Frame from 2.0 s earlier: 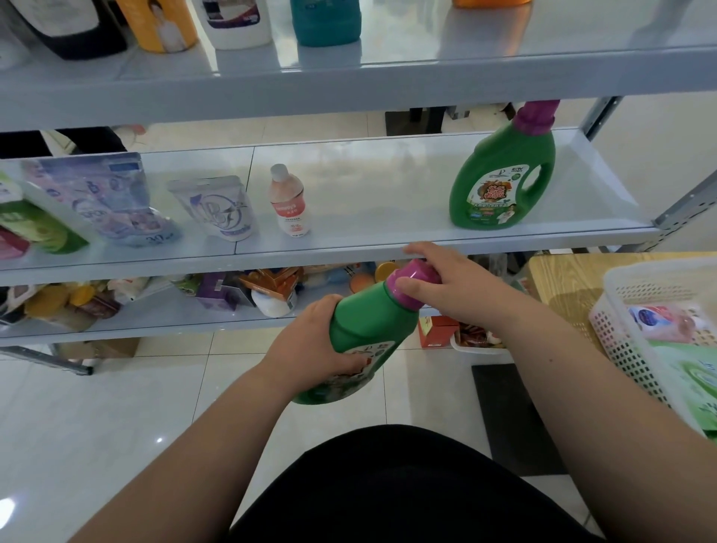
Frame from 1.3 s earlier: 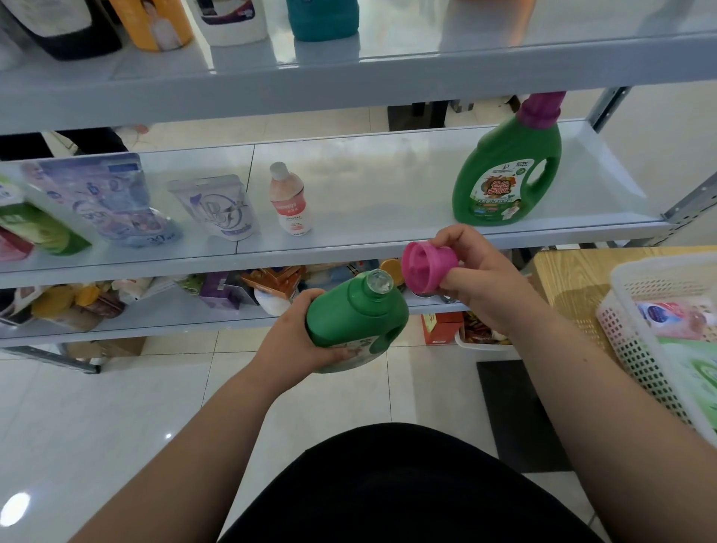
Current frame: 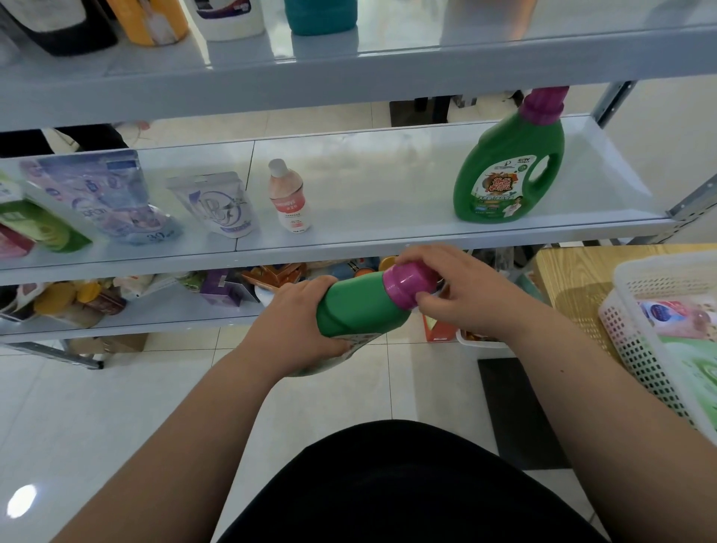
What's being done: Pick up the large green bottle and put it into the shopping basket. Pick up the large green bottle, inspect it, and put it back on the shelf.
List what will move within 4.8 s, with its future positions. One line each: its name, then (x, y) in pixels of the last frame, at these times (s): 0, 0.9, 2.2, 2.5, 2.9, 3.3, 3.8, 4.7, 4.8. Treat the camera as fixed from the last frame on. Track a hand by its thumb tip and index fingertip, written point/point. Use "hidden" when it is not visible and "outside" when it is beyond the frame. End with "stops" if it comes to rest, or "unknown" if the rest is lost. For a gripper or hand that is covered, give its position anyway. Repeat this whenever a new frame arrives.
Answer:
large green detergent bottle: (352, 316) (362, 304) outside outside (704, 346) (712, 340) outside stops
pink bottle cap: (410, 283) (427, 272) outside outside outside outside stops
left hand: (357, 341)/(342, 287) (366, 328)/(349, 264) outside outside (706, 313)/outside outside (545, 302)/(535, 281) (432, 262)/(424, 233) (430, 265)/(422, 232)
right hand: (413, 296)/(398, 261) (424, 240)/(430, 257) outside outside outside outside (601, 300)/(594, 302) (533, 190)/(566, 149) (534, 180)/(554, 155)

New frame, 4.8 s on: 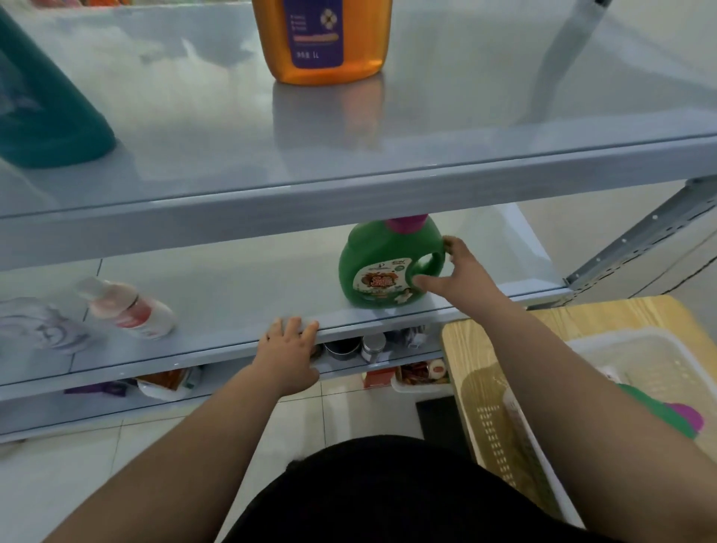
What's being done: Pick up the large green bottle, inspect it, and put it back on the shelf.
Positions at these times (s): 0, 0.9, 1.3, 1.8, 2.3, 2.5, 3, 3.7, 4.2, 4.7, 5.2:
large green detergent bottle: (391, 261) (311, 376) (301, 458) (278, 452) (324, 402) (314, 400) (326, 402) (250, 445) (187, 518) (284, 364) (330, 298)
left hand: (316, 369)/(312, 322) (253, 363)/(279, 369) (250, 442)/(261, 431) (223, 439)/(236, 413) (325, 447)/(300, 381) (323, 431)/(293, 353) (279, 384)/(289, 378) (250, 489)/(220, 413) (187, 542)/(205, 439) (266, 390)/(248, 343) (307, 349)/(293, 315)
right hand: (415, 278)/(438, 242) (357, 343)/(313, 370) (319, 435)/(274, 457) (328, 417)/(308, 423) (344, 388)/(342, 370) (349, 372)/(336, 372) (358, 399)/(366, 379) (274, 380)/(301, 371) (223, 433)/(244, 417) (327, 356)/(327, 320) (369, 283)/(366, 255)

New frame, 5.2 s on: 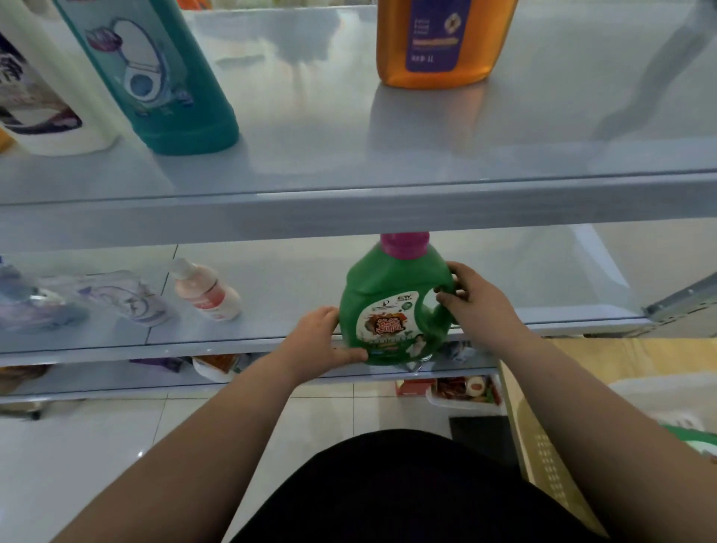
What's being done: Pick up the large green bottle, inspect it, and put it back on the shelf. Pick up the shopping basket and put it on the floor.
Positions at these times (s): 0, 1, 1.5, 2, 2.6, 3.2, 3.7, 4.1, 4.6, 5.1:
large green detergent bottle: (695, 440) (695, 440) (695, 440) (695, 440) (695, 440) (666, 505) (470, 542) outside outside outside
pink bottle cap: outside outside outside outside outside outside (502, 437) (240, 467) outside outside
large green detergent bottle: (397, 302) (406, 276) (406, 276) (406, 276) (406, 276) (406, 276) (406, 276) (406, 276) (406, 276) hidden
white plastic shopping basket: (667, 425) (667, 425) (667, 425) (667, 425) outside outside (520, 536) (313, 531) outside outside
left hand: (370, 351)/(355, 316) (339, 383)/(347, 364) (471, 482)/(483, 469) (640, 450)/(662, 419) (642, 413)/(643, 388) (622, 441)/(597, 400) (397, 527)/(368, 510) outside outside outside
right hand: (439, 291)/(437, 263) (437, 339)/(441, 324) outside outside outside outside outside (441, 542)/(463, 539) (234, 483)/(236, 482) (185, 483)/(200, 471)

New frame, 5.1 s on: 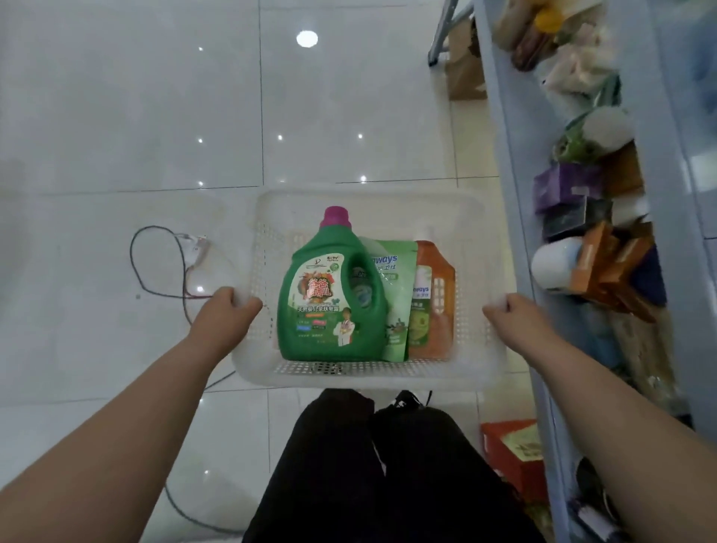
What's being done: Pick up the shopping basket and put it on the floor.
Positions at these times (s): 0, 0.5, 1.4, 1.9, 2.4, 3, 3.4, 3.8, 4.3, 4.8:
large green detergent bottle: (330, 296) (335, 279) (340, 284) (358, 258) (355, 252) (354, 162) (371, 128) (405, 130) (445, 141) (485, 115)
pink bottle cap: (336, 217) (331, 232) (340, 245) (395, 249) (395, 246) (391, 166) (404, 137) (426, 156) (450, 169) (481, 144)
white plastic shopping basket: (370, 289) (358, 272) (358, 276) (369, 274) (364, 269) (361, 181) (372, 149) (397, 146) (429, 152) (471, 127)
left hand: (257, 298)/(244, 307) (294, 286)/(290, 289) (338, 319)/(341, 324) (333, 276)/(322, 281) (339, 308)/(334, 308) (333, 210)/(315, 205) (335, 164)/(320, 159) (351, 135)/(344, 125) (383, 114)/(386, 111) (428, 92)/(428, 94)
right hand: (484, 303)/(497, 317) (430, 274)/(427, 274) (398, 238)/(397, 217) (424, 311)/(430, 294) (408, 303)/(421, 291) (396, 217)/(407, 212) (395, 189)/(411, 187) (389, 203)/(402, 205) (400, 194)/(409, 201) (437, 176)/(444, 178)

